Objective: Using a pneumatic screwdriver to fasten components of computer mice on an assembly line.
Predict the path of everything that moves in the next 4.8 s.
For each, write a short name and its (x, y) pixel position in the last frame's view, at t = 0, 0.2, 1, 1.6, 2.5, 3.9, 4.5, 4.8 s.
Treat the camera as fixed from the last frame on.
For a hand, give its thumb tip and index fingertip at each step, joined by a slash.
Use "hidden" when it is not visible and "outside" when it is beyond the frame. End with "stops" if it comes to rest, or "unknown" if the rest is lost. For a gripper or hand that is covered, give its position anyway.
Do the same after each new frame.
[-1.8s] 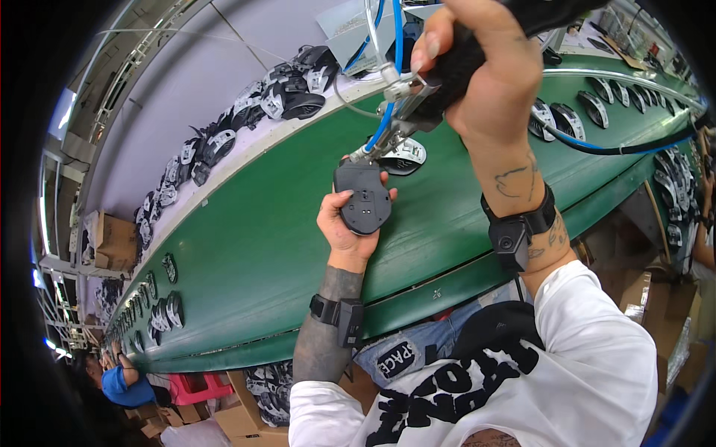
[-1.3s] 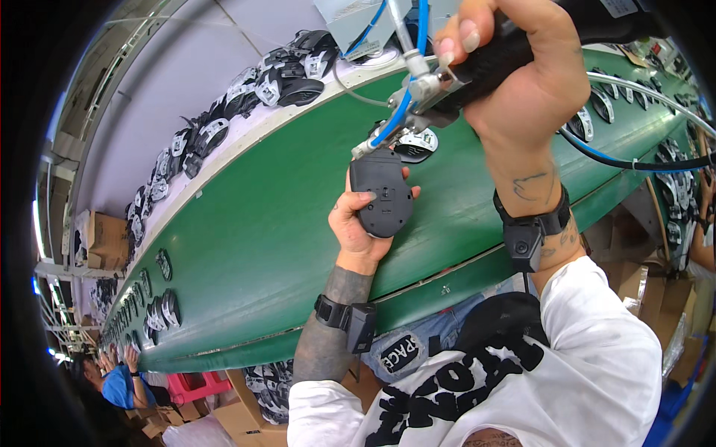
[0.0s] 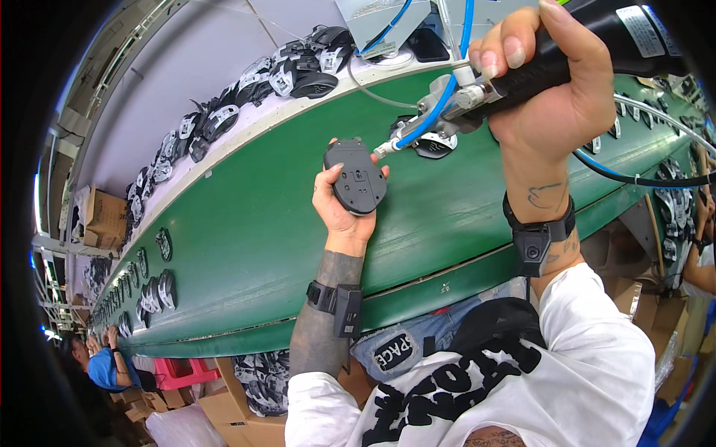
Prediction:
black pneumatic screwdriver: (543, 65) (526, 56) (523, 81) (496, 80) (491, 83) outside outside outside
black and white computer mouse: (355, 177) (364, 181) (340, 174) (339, 176) (343, 179) hidden hidden hidden
left hand: (333, 166)/(338, 141) (339, 171)/(360, 143) (319, 165)/(323, 141) (316, 167)/(323, 143) (318, 168)/(332, 147) (333, 172)/(316, 154) (328, 170)/(314, 152) (290, 158)/(304, 143)
right hand: (558, 10)/(530, 29) (528, 2)/(504, 14) (533, 32)/(499, 4) (495, 43)/(463, 60) (466, 34)/(446, 63) (372, 40)/outside (360, 36)/outside (373, 39)/outside

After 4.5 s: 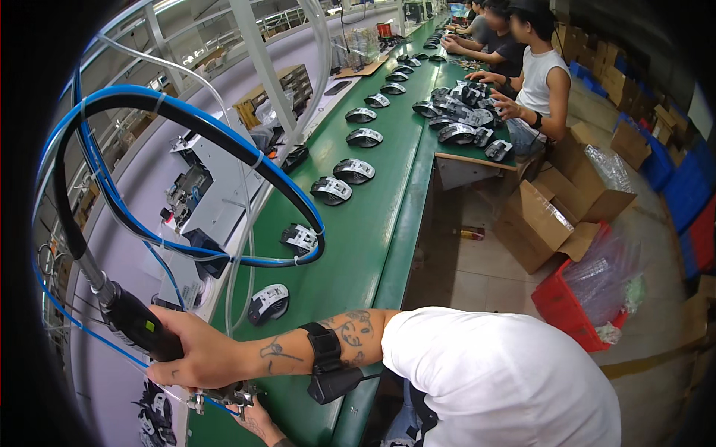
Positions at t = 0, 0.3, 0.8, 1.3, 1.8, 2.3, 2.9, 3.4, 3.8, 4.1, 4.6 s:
black pneumatic screwdriver: (148, 329) (147, 333) (151, 353) (152, 358) (152, 360) (152, 356) (195, 341) (193, 342) (192, 332) (212, 314) (196, 335)
left hand: (246, 393)/(228, 388) (217, 405)/(216, 388) (227, 409)/(227, 397) stops
right hand: (156, 379)/(142, 342) (158, 379)/(139, 339) (165, 396)/(153, 366) (167, 399)/(155, 370) (167, 396)/(149, 366) (167, 392)/(142, 357) (167, 337)/(163, 325) (169, 340)/(167, 327) (168, 331)/(163, 315) (186, 304)/(177, 293) (169, 332)/(165, 318)

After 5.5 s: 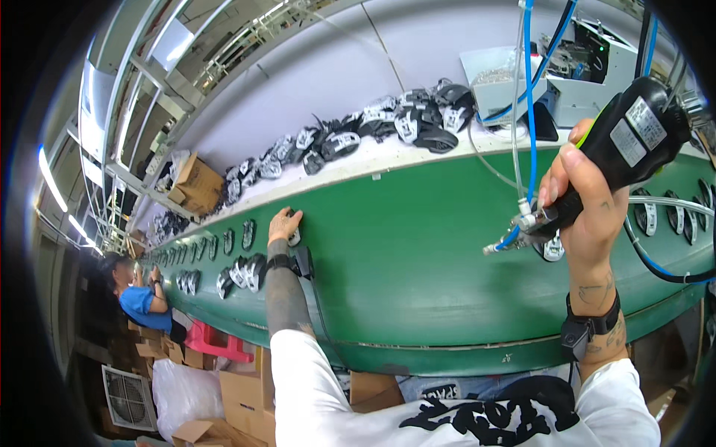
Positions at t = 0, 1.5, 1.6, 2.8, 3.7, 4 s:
black pneumatic screwdriver: (593, 179) (637, 194) (635, 195) (636, 192) (617, 233) (618, 234)
black and white mouse top shell: (290, 223) (488, 259) (489, 260) (478, 256) (461, 236) (461, 236)
black mouse base with circuit board: (293, 235) (489, 261) (490, 262) (481, 258) (463, 238) (462, 237)
left hand: (300, 211)/(290, 207) (476, 250)/(489, 212) (477, 252)/(491, 215) (463, 244)/(477, 205) (451, 230)/(460, 203) (450, 230)/(456, 203)
right hand: (571, 150)/(570, 130) (663, 163)/(641, 140) (662, 169)/(641, 141) (658, 143)/(637, 142) (641, 199)/(608, 157) (645, 193)/(609, 153)

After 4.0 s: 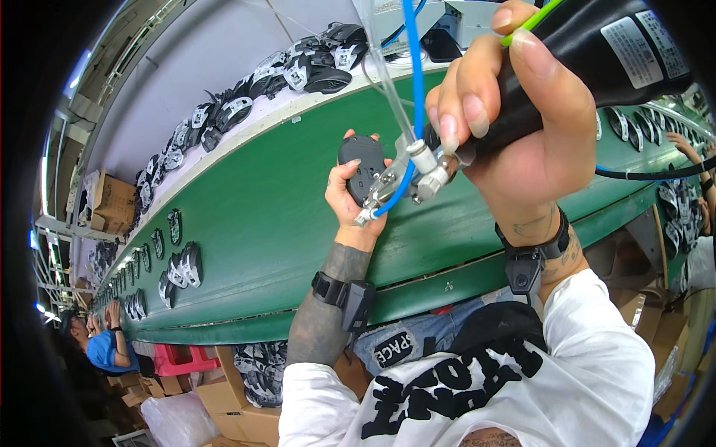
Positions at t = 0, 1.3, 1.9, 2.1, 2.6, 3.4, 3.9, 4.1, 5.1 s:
black pneumatic screwdriver: (531, 98) (502, 81) (520, 66) (524, 66) (558, 59) (531, 60) (532, 50) (514, 46) (531, 63)
black and white mouse top shell: (362, 169) (349, 170) (343, 161) (345, 162) (388, 143) (411, 137) stops
black mouse base with circuit board: (362, 169) (349, 169) (347, 161) (352, 161) (388, 147) (410, 140) stops
black and white mouse top shell: (191, 264) (191, 264) (191, 264) (191, 264) (191, 264) (178, 213) (223, 196) (297, 157) (405, 169)
black mouse base with circuit board: (174, 226) (174, 226) (174, 226) (174, 226) (174, 226) (208, 210) (224, 203) (298, 156) (405, 169)
left hand: (348, 165)/(352, 137) (328, 162)/(338, 134) (335, 149)/(351, 133) (368, 157)/(357, 133) (398, 161)/(354, 122) (192, 205)/(172, 211) (235, 186)/(221, 186) (270, 141)/(306, 126) (378, 159)/(400, 144)
right hand: (556, 44)/(490, 6) (498, 27)/(459, 14) (506, 7)/(480, 12) (506, 7)/(483, 13) (551, 15)/(499, 8) (519, 18)/(489, 9) (515, 14)/(483, 3) (507, 1)/outside outside

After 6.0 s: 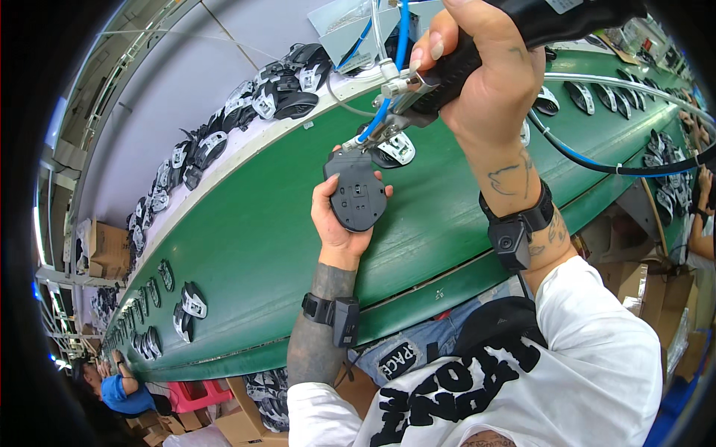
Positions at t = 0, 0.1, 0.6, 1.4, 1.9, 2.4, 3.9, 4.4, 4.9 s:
black pneumatic screwdriver: (470, 54) (472, 53) (499, 62) (452, 88) (469, 94) (439, 100) (511, 102) stops
black and white mouse top shell: (356, 191) (356, 191) (339, 187) (323, 184) (336, 184) (327, 171) (370, 184) stops
black mouse base with circuit board: (356, 191) (356, 191) (339, 187) (323, 184) (336, 184) (329, 170) (369, 188) stops
black and white mouse top shell: (194, 299) (194, 299) (194, 299) (194, 299) (194, 299) (194, 299) (168, 265) (169, 263) (180, 252)
black mouse base with circuit board: (167, 275) (167, 275) (167, 275) (167, 275) (167, 275) (167, 275) (167, 275) (167, 275) (179, 258)
left hand: (330, 176)/(347, 150) (330, 177)/(350, 149) (315, 172)/(332, 157) (297, 178)/(301, 151) (318, 177)/(323, 155) (344, 169)/(321, 147) (182, 260)/(164, 258) (181, 255)/(166, 253) (193, 255)/(182, 242)
right hand: outside outside outside/(471, 0) (423, 40)/(412, 78) (434, 22)/(426, 90) (410, 39)/(384, 31) (540, 102)/(577, 72) (533, 106)/(573, 72) (528, 116)/(572, 79)

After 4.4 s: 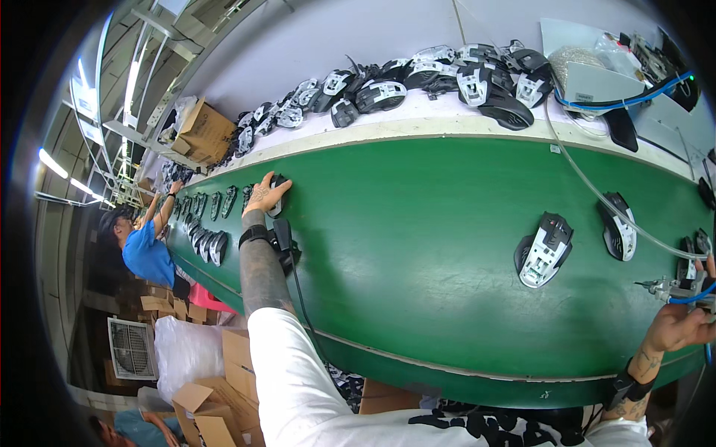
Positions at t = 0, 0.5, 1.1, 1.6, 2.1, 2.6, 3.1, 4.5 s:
black and white mouse top shell: (275, 190) (296, 192) (343, 203) (594, 324) (561, 363) (562, 381) (573, 374) (547, 309)
black mouse base with circuit board: (275, 202) (296, 203) (349, 220) (575, 302) (552, 331) (554, 320) (561, 326) (543, 300)
left hand: (290, 183)/(272, 171) (306, 195)/(299, 173) (353, 208)/(347, 180) (550, 280)/(561, 243) (526, 251)/(531, 217) (543, 271)/(551, 225) (547, 278)/(559, 232) (523, 248)/(517, 215)

